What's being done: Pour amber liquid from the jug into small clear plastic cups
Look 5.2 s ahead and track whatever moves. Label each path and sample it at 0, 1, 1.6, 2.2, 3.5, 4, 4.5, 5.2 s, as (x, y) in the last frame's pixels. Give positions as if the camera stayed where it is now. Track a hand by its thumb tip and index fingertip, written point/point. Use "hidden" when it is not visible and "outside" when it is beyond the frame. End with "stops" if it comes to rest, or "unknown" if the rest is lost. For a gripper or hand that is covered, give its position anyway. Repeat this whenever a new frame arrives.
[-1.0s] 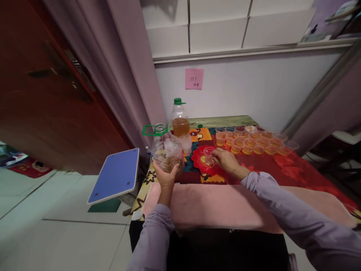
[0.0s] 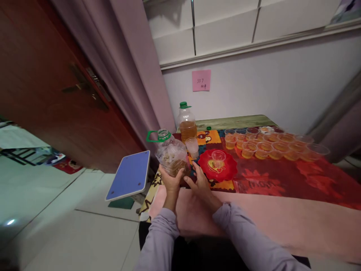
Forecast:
open clear plastic jug with green handle: (171, 155) (190, 163) stops
left hand: (182, 168)/(163, 162) (190, 176)/(176, 159) (191, 176)/(180, 157) (184, 176)/(178, 158) stops
right hand: (184, 176)/(189, 162) (190, 177)/(182, 169) (189, 179)/(179, 173) (190, 179)/(178, 174) stops

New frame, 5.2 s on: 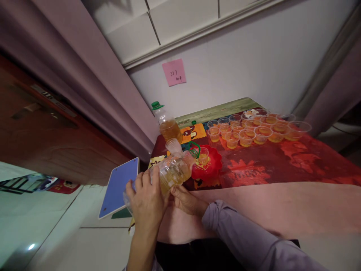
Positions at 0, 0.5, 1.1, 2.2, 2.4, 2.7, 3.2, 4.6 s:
open clear plastic jug with green handle: (169, 173) (169, 172) (148, 161) (151, 163) (151, 163) (151, 163) (150, 163) (155, 163)
small clear plastic cup: (202, 157) (202, 157) (202, 157) (202, 156) (200, 155) (205, 144) (219, 140) (219, 143)
left hand: (165, 186)/(156, 167) (165, 185)/(157, 166) (160, 173)/(143, 172) (165, 174)/(146, 170) stops
right hand: (170, 189)/(160, 183) (169, 188)/(160, 184) (166, 188)/(170, 179) (199, 159)/(204, 148) (198, 159)/(200, 148) (202, 144)/(206, 131) (216, 142)/(219, 134) (177, 147)/(177, 149)

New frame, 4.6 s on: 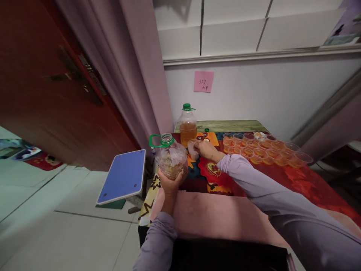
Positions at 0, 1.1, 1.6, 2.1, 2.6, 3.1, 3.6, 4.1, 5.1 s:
open clear plastic jug with green handle: (171, 158) (170, 158) (171, 156) (181, 162) (187, 175) (189, 173) (191, 170) stops
small clear plastic cup: (193, 147) (215, 163) (214, 162) (216, 165) stops
left hand: (181, 172)/(161, 165) (181, 171)/(161, 164) (182, 169)/(165, 162) (182, 181)/(165, 163) (182, 191)/(173, 169) (184, 187)/(176, 166) (186, 184)/(179, 164) (191, 182)/(182, 162) (190, 181)/(181, 162)
right hand: (195, 148)/(194, 150) (218, 167)/(217, 168) (216, 166)/(218, 154) (214, 172)/(216, 161) (203, 189)/(197, 180) (207, 178)/(198, 179) (211, 175)/(199, 179) (209, 174)/(198, 178) (209, 173)/(198, 178)

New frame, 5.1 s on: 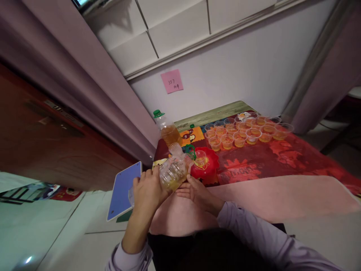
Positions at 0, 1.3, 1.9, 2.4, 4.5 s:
open clear plastic jug with green handle: (168, 175) (168, 176) (170, 168) hidden (152, 169)
small clear plastic cup: (201, 159) (201, 159) (201, 159) (201, 159) (286, 142)
right hand: (186, 174)/(180, 179) (186, 173)/(180, 180) (184, 172)/(183, 168) (189, 184)/(189, 179) (278, 139)/(294, 138)

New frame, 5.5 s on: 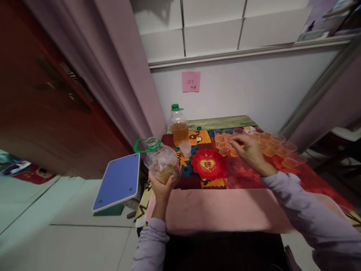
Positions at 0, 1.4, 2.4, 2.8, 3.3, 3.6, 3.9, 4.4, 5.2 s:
open clear plastic jug with green handle: (162, 161) (164, 160) (162, 162) (169, 162) (179, 170) (182, 172) (183, 172) stops
small clear plastic cup: hidden (196, 139) (211, 162) stops
left hand: (173, 175)/(153, 167) (174, 176)/(153, 168) (175, 176)/(152, 168) (174, 180)/(155, 169) (174, 186)/(168, 166) (174, 185)/(171, 166) (175, 183)/(174, 164) (176, 181)/(177, 162) (176, 180)/(178, 162)
right hand: (231, 141)/(229, 142) (201, 142)/(200, 143) (182, 184)/(181, 181) (178, 187)/(182, 173) (181, 188)/(177, 178) (183, 187)/(176, 180) (184, 186)/(176, 181) stops

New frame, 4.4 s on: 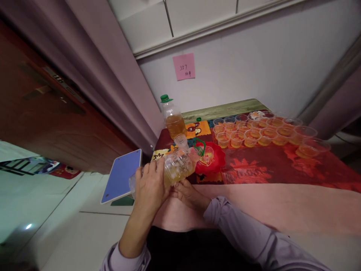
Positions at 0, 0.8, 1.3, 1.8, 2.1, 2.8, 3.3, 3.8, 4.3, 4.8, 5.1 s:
open clear plastic jug with green handle: (173, 168) (173, 167) (173, 167) (173, 167) (173, 167) (173, 168) (164, 153) (157, 155) (158, 151) stops
left hand: (165, 179)/(165, 159) (164, 178)/(166, 159) (164, 178)/(165, 158) (163, 179)/(164, 158) (164, 180)/(164, 159) (164, 179)/(165, 159) (167, 172)/(148, 159) (170, 168)/(150, 163) (171, 166)/(157, 164) stops
right hand: (172, 184)/(167, 178) (172, 183)/(166, 178) (173, 183)/(166, 178) (173, 184)/(166, 178) (172, 184)/(166, 178) (172, 184)/(166, 179) (172, 180)/(174, 166) (167, 192)/(173, 196) (179, 181)/(180, 182) (202, 157)/(209, 148) (206, 152)/(213, 144)

